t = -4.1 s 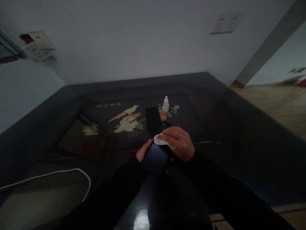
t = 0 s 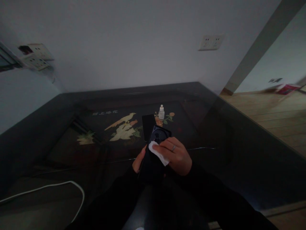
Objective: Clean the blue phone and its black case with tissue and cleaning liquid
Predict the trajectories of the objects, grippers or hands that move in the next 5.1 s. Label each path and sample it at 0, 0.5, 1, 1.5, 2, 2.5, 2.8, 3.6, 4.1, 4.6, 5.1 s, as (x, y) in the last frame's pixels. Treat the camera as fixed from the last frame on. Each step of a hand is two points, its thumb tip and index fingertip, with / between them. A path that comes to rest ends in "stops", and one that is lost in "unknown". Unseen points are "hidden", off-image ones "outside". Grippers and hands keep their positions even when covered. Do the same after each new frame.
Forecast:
white tissue: (158, 154) (164, 143) (169, 140) (160, 151) (162, 147) (166, 143) (164, 149) (163, 151) (169, 140) (176, 133) (165, 143)
right hand: (161, 148)/(154, 144) (166, 142)/(158, 139) (165, 141)/(161, 139) (160, 147)/(156, 146) (161, 145)/(156, 144) (164, 142)/(159, 140) (163, 143)/(157, 141) (164, 148)/(155, 146) (171, 141)/(163, 137) (171, 133)/(169, 134) (162, 142)/(161, 147)

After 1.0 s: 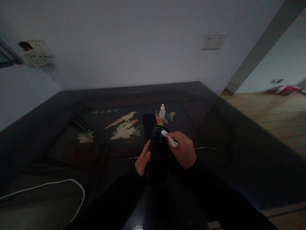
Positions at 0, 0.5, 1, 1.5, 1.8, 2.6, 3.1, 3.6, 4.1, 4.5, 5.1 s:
dark blue phone: hidden (159, 154) (159, 153) (161, 154) (161, 155) (158, 153) (158, 154) (156, 152) (154, 151) (150, 160) (148, 152)
white tissue: (170, 139) (162, 150) (164, 146) (168, 142) (165, 148) (165, 151) (170, 139) (178, 132) (166, 143) (161, 147) (173, 135)
right hand: (167, 140)/(162, 139) (162, 146)/(157, 145) (162, 144)/(158, 143) (166, 142)/(160, 139) (165, 143)/(159, 140) (165, 147)/(156, 145) (172, 140)/(164, 136) (173, 133)/(171, 134) (164, 141)/(162, 147) (162, 145)/(156, 147) (167, 137)/(166, 135)

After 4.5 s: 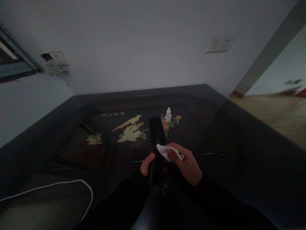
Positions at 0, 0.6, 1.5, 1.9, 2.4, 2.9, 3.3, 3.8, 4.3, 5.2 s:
dark blue phone: (156, 165) (154, 156) (158, 160) (160, 162) (159, 159) (156, 160) (154, 159) (153, 158) (153, 157) (157, 160)
white tissue: (168, 151) (179, 140) (151, 202) (151, 209) (158, 183) (166, 167) (163, 178) (164, 177) (167, 172) (180, 147)
left hand: (154, 153)/(163, 152) (144, 143)/(161, 141) unknown
right hand: (169, 150)/(162, 151) (174, 141)/(172, 139) (151, 187)/(144, 184) (150, 191)/(143, 186) (157, 178)/(150, 174) (163, 166)/(156, 162) (161, 173)/(154, 170) (162, 173)/(155, 169) (165, 170)/(158, 165) (178, 146)/(170, 140)

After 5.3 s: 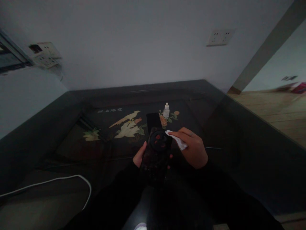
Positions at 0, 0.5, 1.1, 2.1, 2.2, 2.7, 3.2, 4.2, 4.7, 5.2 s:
white tissue: (176, 139) (176, 136) (168, 131) (162, 126) (158, 127) (153, 134) (156, 130) (150, 138) (149, 141) (153, 129)
left hand: (147, 141)/(166, 144) (147, 141)/(166, 146) (147, 141)/(165, 145) (146, 140)/(165, 145) (146, 139)/(164, 144) (145, 139)/(163, 143) (145, 139)/(164, 141) (145, 139)/(162, 141) (142, 138)/(158, 137) (143, 138)/(163, 139)
right hand: (176, 139)/(168, 133) (173, 136)/(168, 132) (164, 130)/(158, 127) (161, 127)/(153, 128) (159, 128)/(150, 128) (154, 132)/(148, 134) (154, 131)/(149, 133) (149, 136)/(146, 138) (147, 138)/(144, 140) (155, 127)/(147, 130)

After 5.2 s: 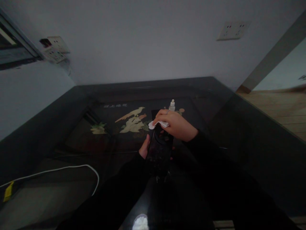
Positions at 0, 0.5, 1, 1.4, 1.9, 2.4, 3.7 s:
dark blue phone: (160, 148) (159, 147) (156, 145) (155, 143) (151, 140) (154, 147) (151, 141)
white tissue: (159, 125) (160, 124) (166, 119) (165, 118) (163, 127) (148, 130) (161, 129)
left hand: (149, 134)/(168, 135) (148, 133)/(164, 132) (145, 132)/(163, 131) (142, 131)/(160, 128) (138, 131)/(156, 128) (144, 133)/(150, 128) (138, 131)/(156, 129)
right hand: (161, 123)/(153, 125) (162, 124)/(156, 125) (164, 121)/(161, 122) (165, 119)/(163, 120) (162, 126)/(160, 127) (146, 130)/(145, 130) (162, 128)/(159, 131)

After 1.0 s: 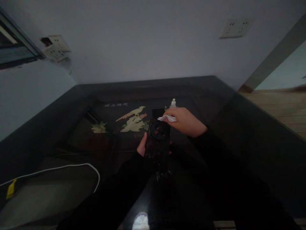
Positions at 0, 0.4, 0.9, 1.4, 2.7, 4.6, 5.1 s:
dark blue phone: (157, 144) (156, 142) (152, 139) (155, 146) (152, 140) hidden hidden
white tissue: (167, 118) (166, 117) (164, 126) (149, 129) (163, 128) (148, 151) (150, 155)
left hand: (147, 131)/(164, 130) (143, 130)/(161, 127) (139, 130)/(157, 127) (145, 132)/(151, 127) (139, 130)/(158, 128) unknown
right hand: (165, 120)/(163, 121) (167, 118)/(164, 119) (163, 125)/(161, 126) (147, 129)/(146, 129) (164, 128)/(160, 130) (149, 153)/(146, 154) (151, 154)/(149, 155)

